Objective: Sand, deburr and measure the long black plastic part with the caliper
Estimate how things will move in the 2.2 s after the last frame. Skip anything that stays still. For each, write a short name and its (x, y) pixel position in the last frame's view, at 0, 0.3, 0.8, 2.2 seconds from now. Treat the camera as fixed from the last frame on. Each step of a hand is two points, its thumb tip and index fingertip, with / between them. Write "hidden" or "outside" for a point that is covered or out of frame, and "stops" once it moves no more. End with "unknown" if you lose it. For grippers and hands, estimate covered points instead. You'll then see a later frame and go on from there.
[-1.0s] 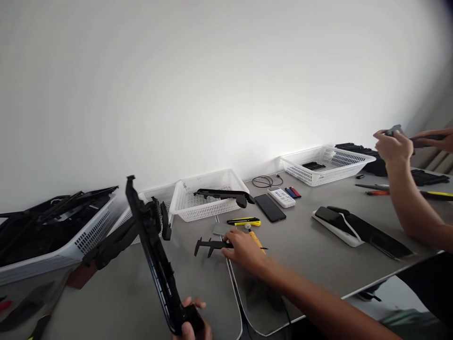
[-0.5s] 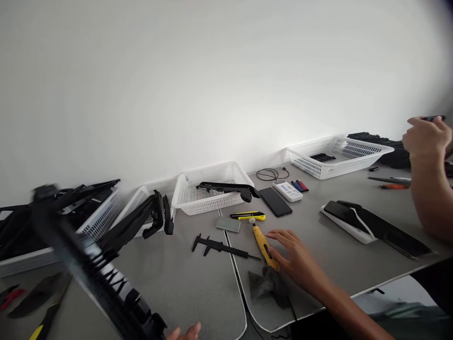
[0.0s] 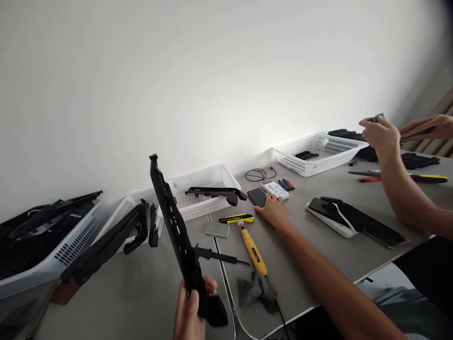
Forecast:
long black plastic part: (180, 241) (179, 204) (184, 209) (180, 209)
black smartphone: (259, 198) (259, 192) (260, 190) (264, 191)
left hand: (192, 284)/(204, 282) (188, 231)/(194, 224) (188, 235)/(196, 233) (185, 233)/(191, 230)
right hand: (256, 206)/(264, 195) (256, 199)/(265, 186) (259, 193)/(265, 181) (268, 195)/(273, 188)

